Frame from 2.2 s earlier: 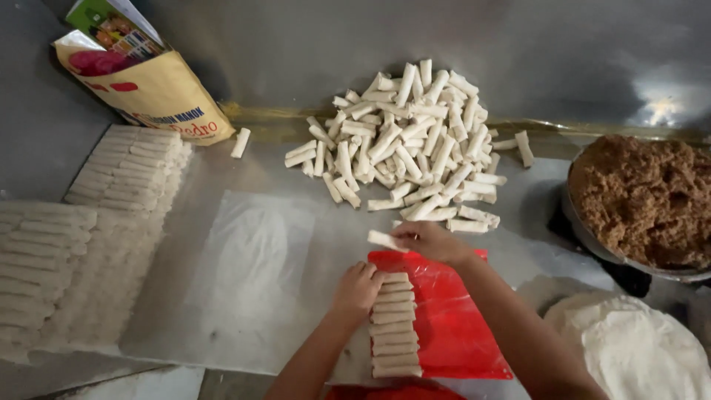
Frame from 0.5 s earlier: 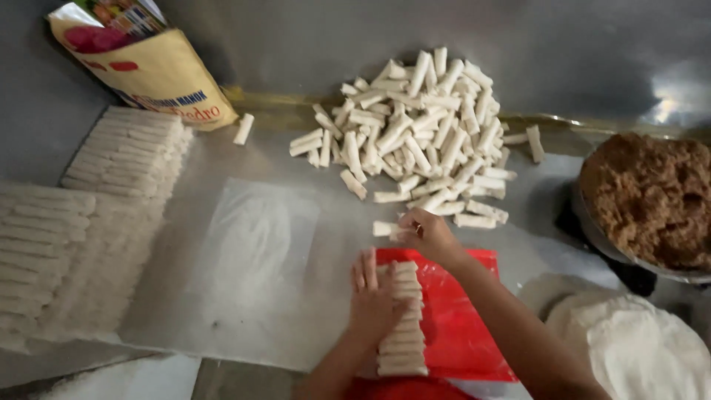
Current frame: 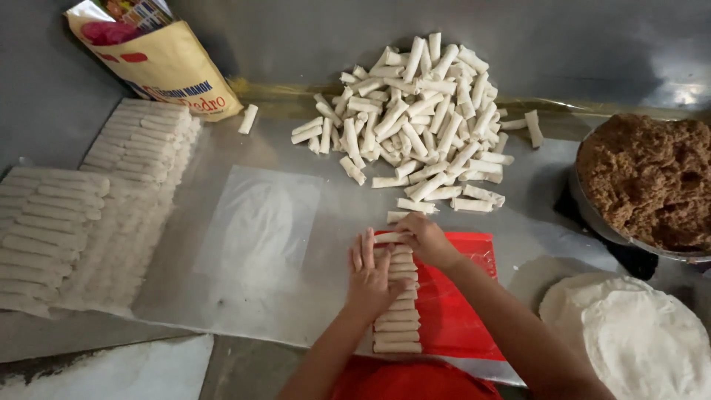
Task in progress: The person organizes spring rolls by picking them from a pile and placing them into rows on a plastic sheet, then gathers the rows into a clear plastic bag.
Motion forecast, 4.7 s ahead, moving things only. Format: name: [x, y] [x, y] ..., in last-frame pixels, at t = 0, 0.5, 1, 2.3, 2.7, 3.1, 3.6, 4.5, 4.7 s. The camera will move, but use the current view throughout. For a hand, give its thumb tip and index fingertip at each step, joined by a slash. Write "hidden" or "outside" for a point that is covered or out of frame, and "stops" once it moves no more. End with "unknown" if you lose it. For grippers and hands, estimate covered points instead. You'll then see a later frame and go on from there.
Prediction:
left hand: [415, 285]/[391, 248] [396, 277]/[378, 230] [360, 262]/[365, 225] [366, 293]/[363, 263] [369, 292]/[369, 267] [368, 296]/[370, 270] [367, 295]/[368, 268] [345, 290]/[337, 263] [347, 287]/[344, 265]
right hand: [398, 238]/[396, 231] [417, 241]/[405, 227] [429, 260]/[427, 228] [397, 322]/[391, 318] [404, 319]/[400, 293] [416, 303]/[397, 283] [417, 291]/[395, 267] [401, 152]/[391, 138] [348, 133]/[327, 125]

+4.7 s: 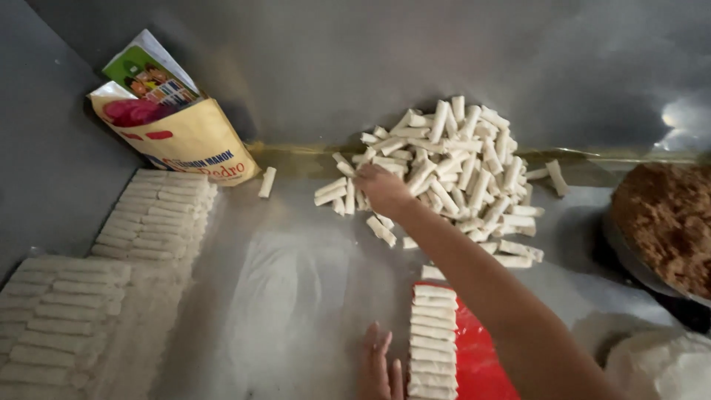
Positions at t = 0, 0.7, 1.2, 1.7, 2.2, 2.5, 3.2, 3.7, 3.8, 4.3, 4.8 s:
white spring roll: [267, 182] [267, 182] [270, 181] [323, 209] [412, 238] [468, 246] [547, 316] [584, 392] [576, 388] outside outside
pair of white spring rolls: [344, 166] [331, 173] [338, 166] [334, 198] [432, 231] [492, 233] hidden hidden hidden hidden hidden
white spring roll: hidden hidden hidden hidden hidden hidden [525, 285] [537, 303] [540, 307] [558, 333] [558, 333]
left hand: [394, 359]/[389, 334] [374, 328]/[359, 306] [279, 195]/[259, 182] [332, 214]/[333, 217] [447, 247]/[423, 243] [481, 255]/[463, 245] [547, 315]/[548, 293] [557, 376]/[559, 341] [561, 377]/[561, 343] outside/[543, 386] outside
right hand: [376, 190]/[354, 182] [336, 176]/[338, 164] [342, 177]/[336, 152] [341, 205]/[342, 182] [435, 248]/[434, 212] [496, 249]/[499, 221] [522, 309]/[531, 285] [590, 390]/[576, 356] [575, 381]/[568, 354] outside/[556, 394] outside

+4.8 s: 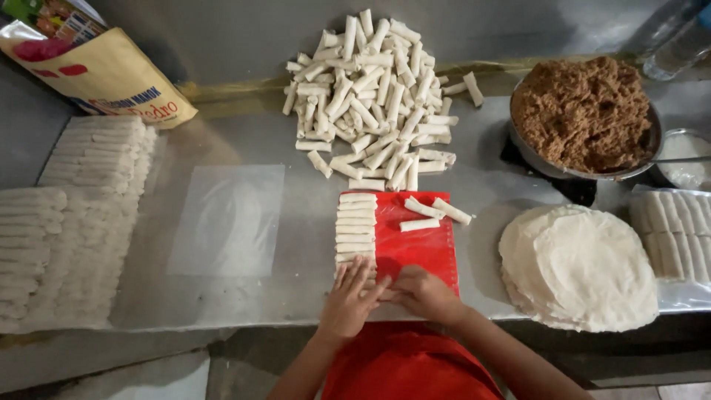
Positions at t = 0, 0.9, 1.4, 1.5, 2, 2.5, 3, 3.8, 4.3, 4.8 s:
white spring roll: [420, 224] [394, 282] stops
white spring roll: [423, 208] [423, 208] [405, 222] [405, 232] [402, 258] [398, 271] [393, 275] stops
white spring roll: [452, 211] [452, 211] [452, 211] [452, 211] [452, 211] [452, 211] [448, 208] [394, 264] stops
white spring roll: hidden hidden hidden hidden hidden hidden hidden hidden [378, 196] [326, 191]
pair of white spring rolls: hidden hidden hidden hidden hidden hidden hidden [396, 179] [391, 193] [414, 232]
left hand: [379, 301]/[389, 277] [384, 296]/[381, 285] [386, 303]/[382, 272] [391, 289]/[375, 258] [394, 266]/[395, 251] [393, 292]/[387, 265] [392, 291]/[387, 267] [390, 294]/[383, 261] [380, 240]/[372, 222] [325, 191]/[325, 196]
right hand: [386, 298]/[384, 293] [387, 283]/[394, 282] [399, 218]/[414, 230] [404, 236]/[405, 218] [402, 262]/[398, 254] [412, 266]/[407, 270] [455, 213]/[455, 214] [413, 170]/[385, 157] [391, 209]/[399, 203] [419, 239]/[413, 227]

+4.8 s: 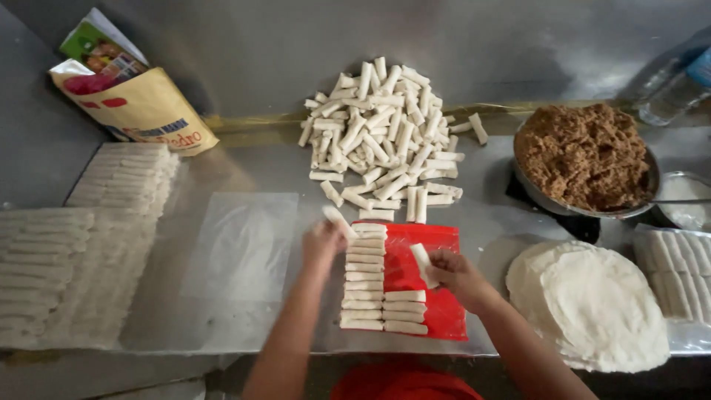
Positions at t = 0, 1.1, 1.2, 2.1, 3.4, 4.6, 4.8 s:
white spring roll: [339, 222] [313, 205] stops
pair of white spring rolls: [423, 264] [404, 247] [403, 247] [393, 265] [398, 276] [403, 285] [403, 285]
left hand: [338, 222]/[338, 227] [402, 245]/[401, 235] [397, 250]/[393, 238] [398, 280]/[387, 246] [407, 289]/[390, 257] [411, 333]/[391, 276] [411, 336]/[392, 276]
right hand: [428, 272]/[422, 260] [416, 256]/[410, 241] [418, 255]/[415, 241] [402, 276]/[393, 258] [399, 301]/[402, 268] [393, 214]/[430, 198] [412, 211]/[422, 192]

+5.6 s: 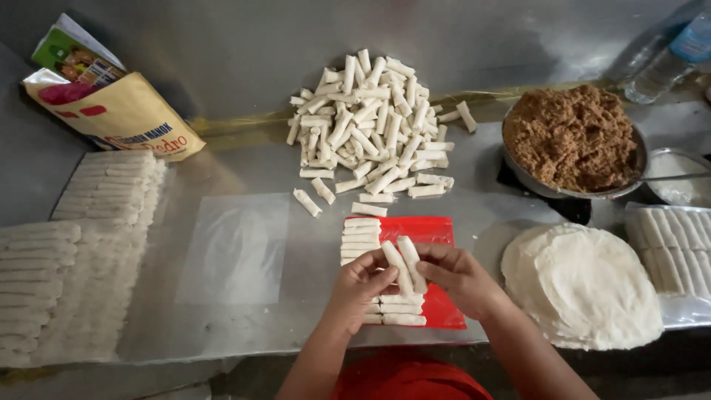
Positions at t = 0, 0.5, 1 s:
left hand: [396, 270]/[397, 252] [403, 281]/[402, 261] [405, 288]/[394, 248]
right hand: [417, 267]/[399, 252] [422, 272]/[417, 261] [405, 294]/[398, 261]

